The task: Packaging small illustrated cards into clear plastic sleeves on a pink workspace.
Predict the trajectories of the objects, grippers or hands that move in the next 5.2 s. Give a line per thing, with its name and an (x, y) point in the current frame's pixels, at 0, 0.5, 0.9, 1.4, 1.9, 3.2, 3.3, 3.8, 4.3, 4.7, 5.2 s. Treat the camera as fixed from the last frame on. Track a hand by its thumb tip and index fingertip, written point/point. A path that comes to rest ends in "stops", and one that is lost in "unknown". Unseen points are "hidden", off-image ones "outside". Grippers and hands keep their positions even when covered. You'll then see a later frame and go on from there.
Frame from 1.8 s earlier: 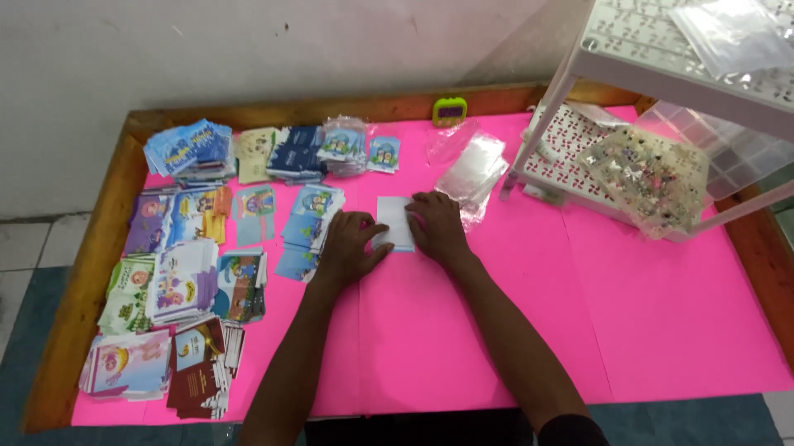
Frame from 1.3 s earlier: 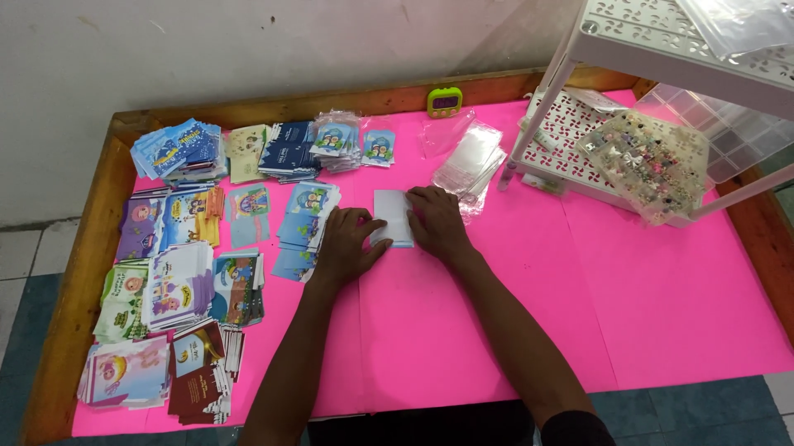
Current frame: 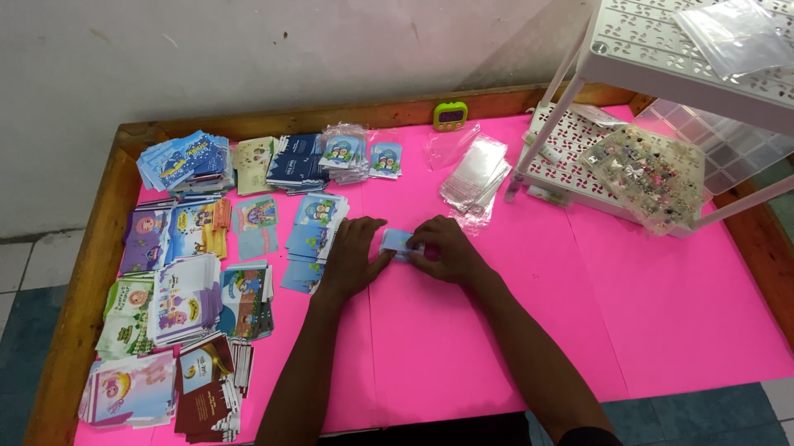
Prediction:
blue illustrated card envelope: (401, 242) (403, 247) (406, 248) (406, 247) (408, 229) (411, 249) (411, 249) (409, 243) (400, 240) (402, 231) (416, 220)
left hand: (389, 250)/(385, 223) (390, 250)/(393, 233) (392, 249)/(397, 227) (393, 249)/(396, 225) (395, 243)/(384, 212) (400, 251)/(403, 236) (402, 251)/(402, 236) (402, 249)/(400, 231) (401, 246)/(383, 235) (399, 232)/(390, 227) (441, 157)/(440, 134)
right hand: (407, 256)/(408, 248) (414, 259)/(410, 249) (417, 259)/(410, 234) (416, 257)/(412, 235) (424, 238)/(417, 232) (406, 250)/(408, 233) (407, 252)/(411, 230) (408, 248)/(414, 227) (406, 250)/(410, 239) (423, 233)/(425, 215) (438, 224)/(427, 218)

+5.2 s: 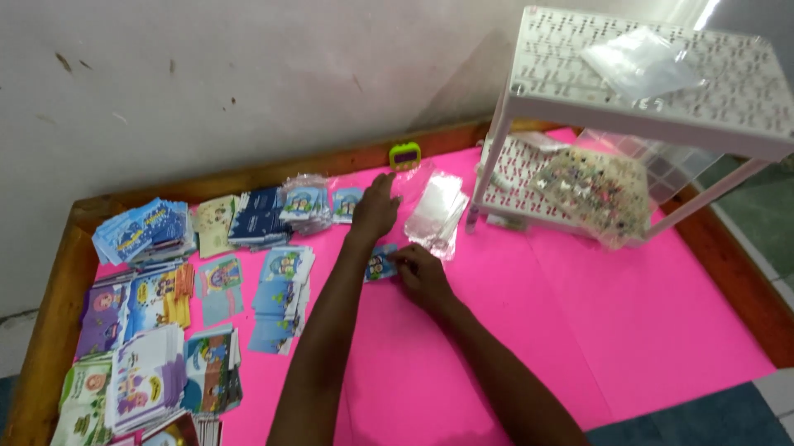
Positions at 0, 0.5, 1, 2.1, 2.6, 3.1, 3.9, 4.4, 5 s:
blue illustrated card envelope: (380, 263) (379, 264) (362, 239) (376, 274) (414, 235) (406, 245) (394, 273) (376, 280) (381, 280)
clear plastic sleeve: (407, 186) (365, 214) (336, 252) (375, 285) (367, 279) (373, 296) (373, 291) (372, 290) (381, 283)
left hand: (398, 198)/(395, 176) (373, 214)/(370, 213) (345, 264)/(312, 234) (370, 277)/(369, 276) (365, 273)/(362, 274) (369, 282)/(370, 282) (367, 285)/(372, 285) (367, 279)/(372, 279) (376, 285)/(380, 277)
right hand: (402, 264)/(390, 259) (400, 263)/(390, 258) (358, 289)/(368, 247) (385, 276)/(385, 273) (426, 240)/(428, 233) (418, 249)/(424, 239) (404, 268)/(401, 257) (395, 273)/(390, 263) (391, 288)/(389, 279)

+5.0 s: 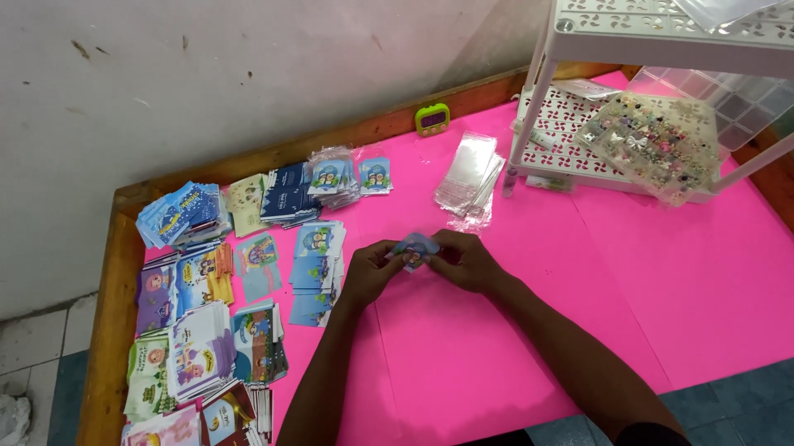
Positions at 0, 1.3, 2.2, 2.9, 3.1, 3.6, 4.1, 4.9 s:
blue illustrated card envelope: (414, 250) (380, 169) (377, 177) stops
clear plastic sleeve: (414, 254) (378, 164) (376, 172) stops
clear plastic sleeve: hidden hidden (425, 196) (408, 210) stops
blue illustrated card envelope: hidden (318, 251) (318, 251) (318, 251) (320, 250) (393, 250) (409, 251) (429, 285)
left hand: (410, 256)/(414, 248) (389, 189)/(383, 179) (428, 252)/(429, 231) (343, 251)/(329, 251) (339, 251)/(333, 255) (363, 254)/(379, 254) (388, 252)/(396, 251) (430, 298)/(430, 281)
right hand: (426, 258)/(423, 249) (439, 234)/(448, 201) (433, 237)/(431, 227) (422, 256)/(424, 234) (422, 258)/(423, 233) (412, 260)/(411, 235) (426, 245)/(422, 242) (506, 186)/(549, 169)

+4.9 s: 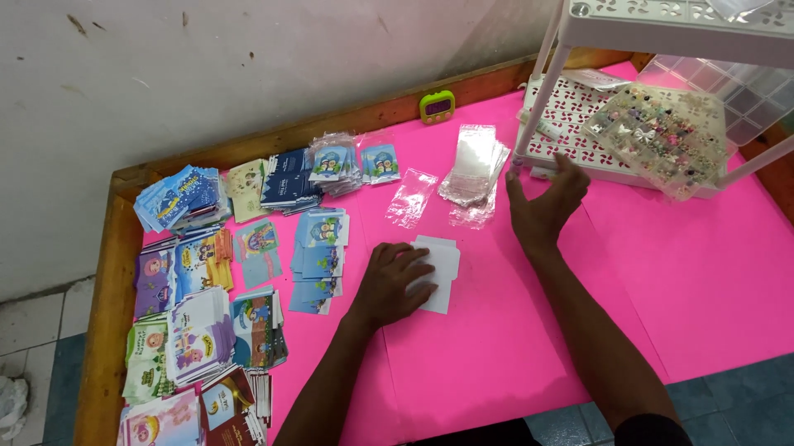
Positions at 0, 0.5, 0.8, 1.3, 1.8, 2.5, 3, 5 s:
blue illustrated card envelope: (432, 273) (449, 266) stops
purple glue stick: (514, 170) (505, 154) (506, 151) (506, 160) (442, 211) (427, 259) (418, 241) (514, 166)
left hand: (432, 286)/(432, 270) (462, 292)/(448, 264) (458, 293)/(450, 271) (457, 300)/(449, 273) (485, 334)/(474, 297) (482, 328)/(476, 295) (481, 327)/(475, 294) (441, 400)/(424, 418)
right hand: (512, 174)/(556, 158) (511, 175)/(518, 174) (499, 178)/(507, 163) (507, 176)/(519, 166) (465, 200)/(453, 198) (430, 273)/(426, 258) (416, 252)/(410, 233) (502, 178)/(516, 163)

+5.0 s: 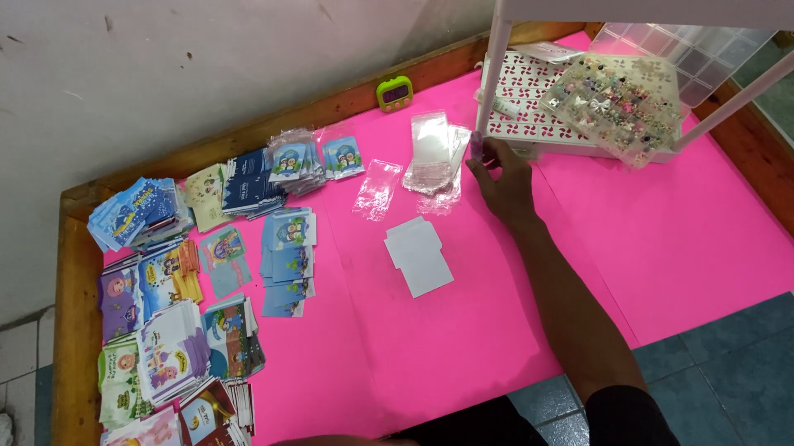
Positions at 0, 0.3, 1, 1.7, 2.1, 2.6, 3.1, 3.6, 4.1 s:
blue illustrated card envelope: (418, 256) (418, 256) (421, 253) (411, 256) (389, 242) (388, 234) (385, 219) (381, 235) (380, 237)
left hand: (430, 386)/(414, 406) (436, 418)/(422, 415) (393, 242)/(389, 229) (377, 247)/(378, 231) (362, 245)/(364, 234) (369, 262)/(377, 262) (356, 257)/(367, 235) (402, 267)/(400, 250) (402, 265)/(381, 260)
right hand: (467, 160)/(479, 144) (472, 163)/(481, 158) (464, 181)/(469, 173) (392, 255)/(397, 238) (408, 257)/(391, 255) (395, 245)/(395, 237) (407, 235)/(396, 228) (410, 228)/(394, 215) (410, 235)/(401, 233)

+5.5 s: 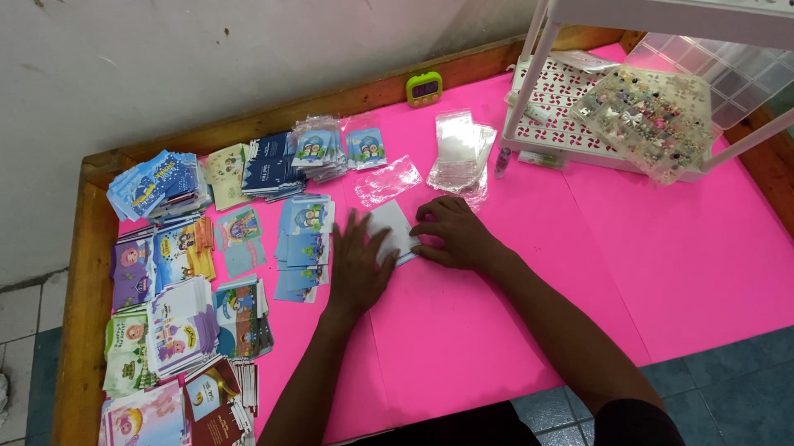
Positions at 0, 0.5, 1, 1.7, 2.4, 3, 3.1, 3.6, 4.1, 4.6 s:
blue illustrated card envelope: (392, 234) (392, 236) (392, 234) (395, 236) (398, 246) (400, 247) (401, 247) (393, 240) (392, 221) (423, 197)
left hand: (396, 249)/(388, 232) (389, 242)/(378, 227) (379, 237)/(357, 221) (378, 238)/(371, 223) (403, 261)/(398, 248) (400, 256)/(394, 231) (401, 259)/(399, 239) (392, 243)/(366, 215) (386, 239)/(381, 228) (378, 209)/(370, 197)
right hand: (415, 248)/(418, 235) (416, 249)/(415, 235) (415, 248)/(414, 234) (415, 249)/(415, 235) (419, 246)/(420, 235) (411, 249)/(410, 222) (411, 251)/(410, 224) (412, 233)/(407, 215) (404, 239)/(408, 209) (433, 209)/(426, 197)

